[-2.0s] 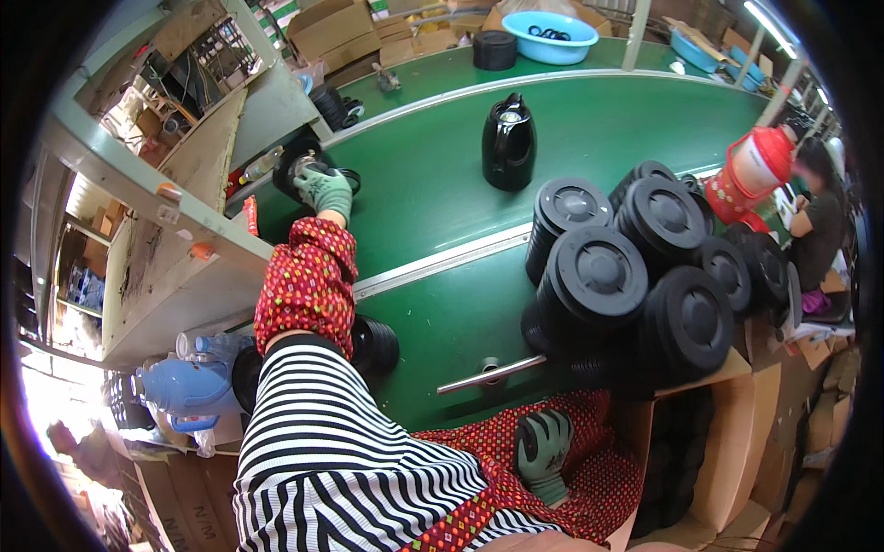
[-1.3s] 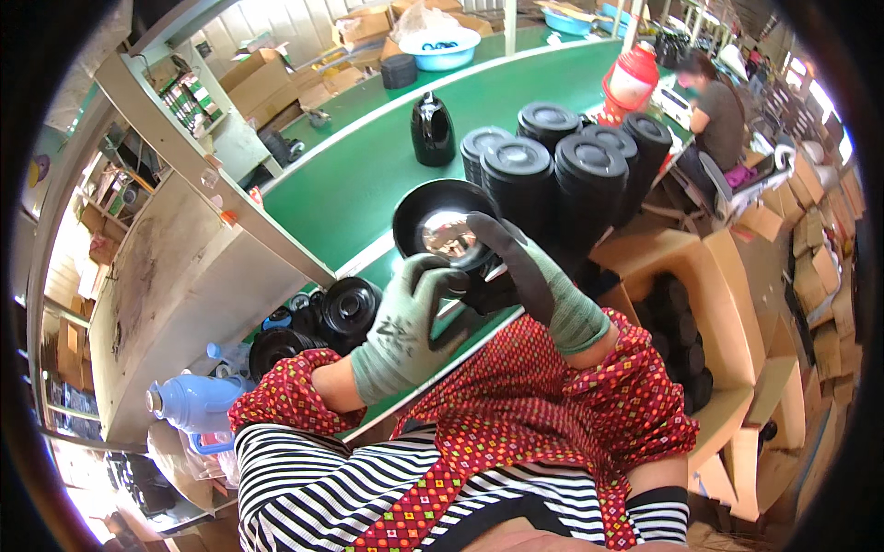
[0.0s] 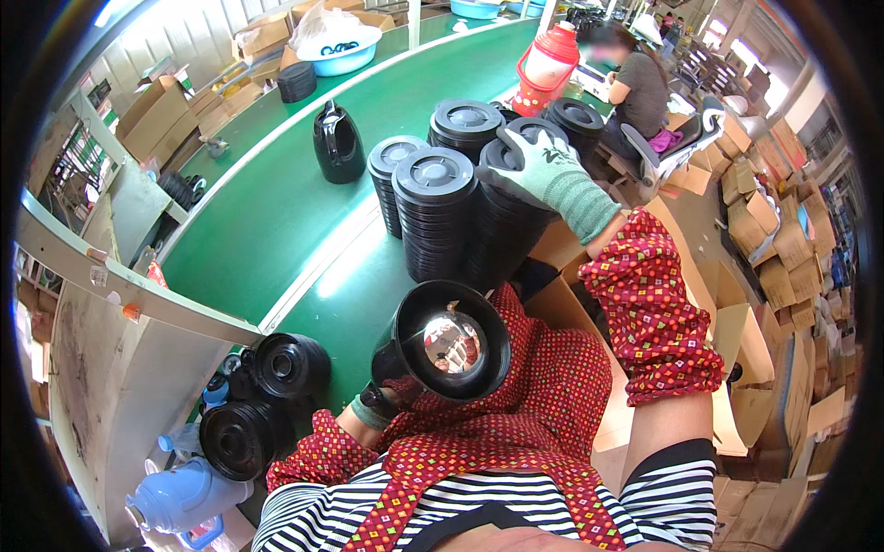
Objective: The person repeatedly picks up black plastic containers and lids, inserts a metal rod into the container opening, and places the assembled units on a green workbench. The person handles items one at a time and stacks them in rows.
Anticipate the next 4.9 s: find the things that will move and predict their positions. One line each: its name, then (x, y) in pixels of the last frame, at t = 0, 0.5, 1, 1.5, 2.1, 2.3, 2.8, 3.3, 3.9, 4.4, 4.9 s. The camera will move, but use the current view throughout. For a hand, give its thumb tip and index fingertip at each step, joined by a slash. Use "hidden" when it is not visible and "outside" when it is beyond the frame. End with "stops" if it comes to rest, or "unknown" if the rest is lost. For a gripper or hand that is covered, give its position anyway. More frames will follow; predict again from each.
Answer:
black plastic thermos jug: (437, 348) (467, 359) (518, 372) (522, 369) (559, 386) (550, 387) (527, 353) (518, 380) (505, 355) (528, 363) (536, 369)
round black threaded base lid: (508, 156) (533, 320) (593, 377) (578, 384) (610, 402) (595, 395) (563, 362) (571, 396) (563, 367) hidden hidden
left hand: (423, 350)/(437, 317) (445, 344)/(474, 324) (473, 380)/(479, 346) (463, 337)/(470, 319) (487, 349)/(488, 327) (494, 366)/(496, 322) (486, 329)/(503, 302) (492, 376)/(513, 354) (444, 329)/(450, 312) (479, 377)/(501, 301) (494, 405)/(520, 369)
right hand: (476, 173)/(506, 129) (529, 367)/(547, 276) (574, 420)/(595, 335) (615, 394)/(606, 322) (612, 403)/(617, 329) (594, 366)/(576, 335) (580, 350)/(548, 334) (545, 461)/(551, 396) (569, 348)/(568, 320) (523, 399)/(537, 339) (534, 406)/(533, 365)

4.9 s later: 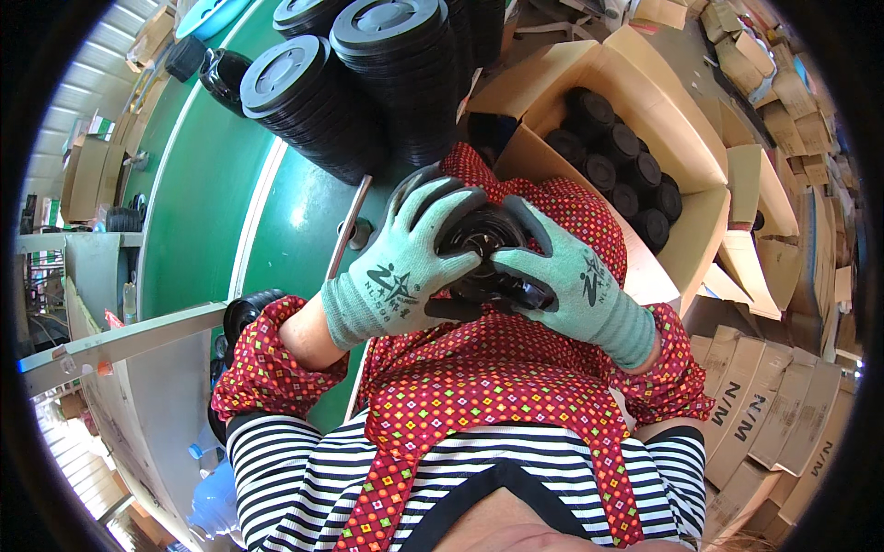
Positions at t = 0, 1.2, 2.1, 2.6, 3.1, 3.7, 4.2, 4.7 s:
black plastic thermos jug: (489, 257) (518, 310) (539, 257) (556, 210) stops
round black threaded base lid: hidden (537, 246) (574, 241) (607, 236) stops
metal T-handle socket wrench: (351, 230) (389, 234) (507, 190) (619, 156) (611, 174) (597, 197) (636, 182) (629, 169)
left hand: (460, 309)/(478, 257) (362, 278)/(353, 231) (617, 284)/(612, 262) (621, 343)/(617, 310) (569, 269)/(560, 198) (548, 204)/(560, 181) (567, 238)/(583, 198) (663, 307)/(668, 277)
right hand: (515, 298)/(492, 248) (523, 230)/(535, 221) (536, 196)/(511, 190) (556, 223)/(538, 213) (586, 256)/(597, 217) (614, 272)/(597, 214) (586, 127)/(546, 120) (577, 203)/(522, 176)

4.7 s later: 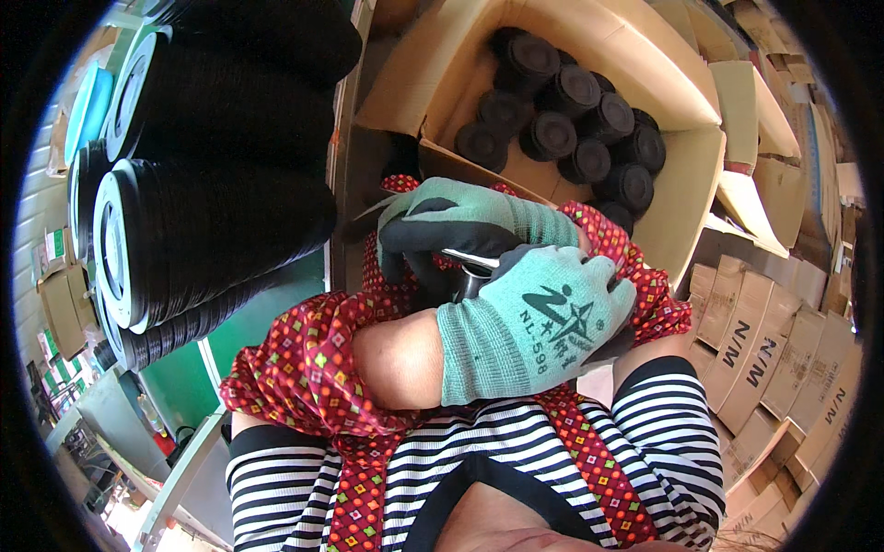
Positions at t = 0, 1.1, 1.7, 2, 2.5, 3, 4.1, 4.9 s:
black plastic thermos jug: (439, 293) (439, 293) (439, 293) (439, 293) (439, 293) (439, 293) (439, 293) (473, 260)
round black threaded base lid: (484, 312) (484, 312) (484, 312) (484, 312) (484, 312) (484, 312) (484, 312) (506, 183)
metal T-handle socket wrench: (474, 265) (444, 224) (494, 237) (495, 247) (447, 257) (455, 265) (438, 266) (314, 257)
left hand: (594, 340)/(605, 298) (572, 303)/(593, 220) (483, 272)/(517, 224) (497, 273)/(531, 230) (576, 312)/(573, 276) (568, 352)/(591, 311) (460, 302)/(484, 244) (343, 264)/(312, 229)
right hand: (450, 271)/(392, 245) (472, 256)/(447, 224) (435, 237)/(406, 211) (446, 238)/(419, 212) (444, 255)/(420, 224) (424, 272)/(406, 240) (463, 167)/(436, 137) (560, 183)/(530, 160)

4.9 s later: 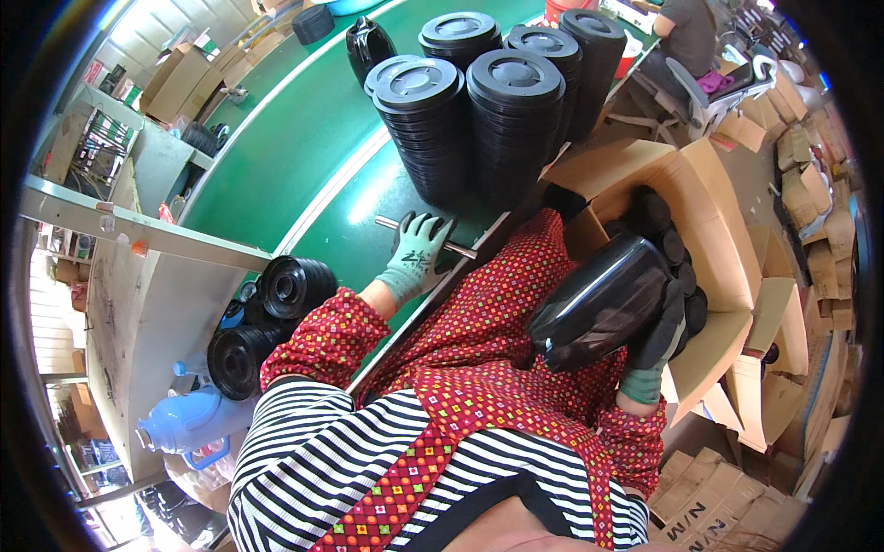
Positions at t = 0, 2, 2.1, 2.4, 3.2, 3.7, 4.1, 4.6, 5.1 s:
black plastic thermos jug: (601, 304) (346, 77) stops
black plastic thermos jug: hidden (182, 245) (182, 245) (182, 245) (176, 240) (232, 143) (348, 206) (503, 321) (471, 312)
round black threaded base lid: (646, 265) (360, 114) (360, 114) hidden hidden hidden hidden hidden hidden
left hand: (448, 266)/(452, 219) (324, 115)/(298, 126) (314, 120)/(283, 132) (198, 184)/(167, 218) (201, 221)/(177, 235) (264, 149)/(230, 149) (382, 298)/(352, 212) (423, 304)/(456, 300) (457, 310)/(488, 270)
right hand: (670, 286)/(653, 267) (499, 277)/(492, 258) (500, 277)/(492, 259) (496, 280)/(489, 261) (496, 283)/(488, 264) (439, 251)/(443, 197) (391, 179)/(387, 182) (585, 340)/(544, 259) (497, 233)/(464, 172)

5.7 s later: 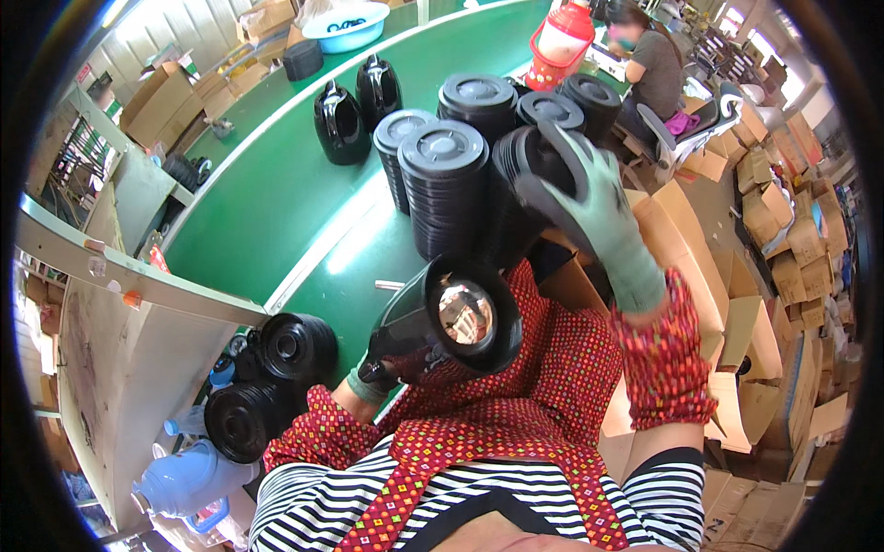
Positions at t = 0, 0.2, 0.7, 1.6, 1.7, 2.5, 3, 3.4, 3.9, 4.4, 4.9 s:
black plastic thermos jug: (442, 324) (469, 341) (513, 351) (555, 373) (532, 362) (545, 339) (493, 347) (524, 364) (583, 351) (589, 343) (560, 381)
round black threaded base lid: (536, 166) (542, 295) (602, 360) (606, 373) (582, 380) (622, 350) (594, 382) (605, 389) (597, 367) (592, 351) (587, 340)
metal T-handle socket wrench: (395, 286) (395, 286) (395, 286) (395, 286) (395, 286) (395, 286) (395, 286) (395, 286) (395, 286) (395, 286) (430, 290)
left hand: (429, 318)/(444, 288) (445, 321)/(477, 306) (477, 356)/(485, 325) (502, 352)/(507, 313) (485, 348)/(489, 300) (479, 323)/(493, 292) (496, 360)/(516, 325) (517, 374)/(535, 333) (527, 378)/(528, 328) (564, 405)/(582, 354) (407, 311)/(423, 258)
right hand: (519, 195)/(544, 127) (533, 349)/(558, 252) (576, 410)/(607, 316) (624, 317)/(569, 330) (634, 345)/(600, 312) (618, 387)/(618, 311) (571, 459)/(600, 379) (568, 440)/(601, 381) (631, 351)/(622, 322) (641, 333)/(625, 313) (579, 339)/(588, 331)

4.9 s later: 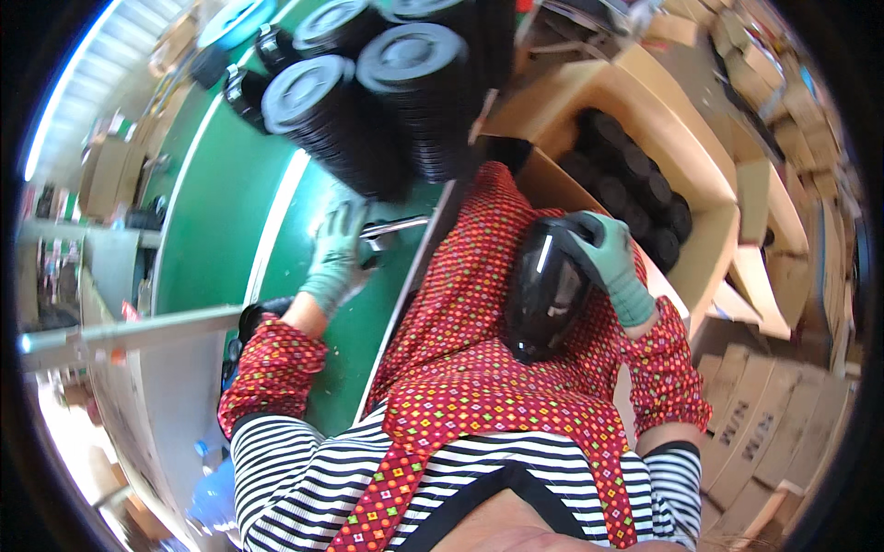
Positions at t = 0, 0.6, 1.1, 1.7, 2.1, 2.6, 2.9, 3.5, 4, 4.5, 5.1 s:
black plastic thermos jug: (548, 290) (544, 321) (534, 260) (534, 260) (534, 260) (534, 260) (534, 260) (534, 260) (542, 280) (487, 235) (240, 154)
round black threaded base lid: (569, 235) (550, 276) (540, 256) (540, 256) (540, 256) (540, 256) (540, 256) (540, 256) (565, 237) hidden hidden
metal T-handle socket wrench: (376, 232) (461, 217) (622, 190) (601, 211) (594, 220) (587, 232) (583, 239) (581, 206) (377, 240) (361, 246) (361, 246)
left hand: (370, 259)/(364, 202) (396, 269)/(414, 212) (604, 246)/(612, 175) (653, 311)/(654, 278) (636, 369)/(668, 323) (617, 279)/(616, 183) (522, 268)/(526, 236) (522, 218)/(530, 184) (368, 259)/(356, 258) (429, 339)/(407, 261) (234, 178)/(242, 180)
right hand: (557, 236)/(568, 224) (580, 284)/(569, 258) (579, 207)/(559, 190) (575, 252)/(549, 235) (560, 255)/(545, 237) (586, 284)/(573, 220) (567, 292)/(579, 235) (598, 240)/(607, 171) (571, 270)/(583, 232) (564, 192)/(527, 188) (456, 270)/(442, 240)

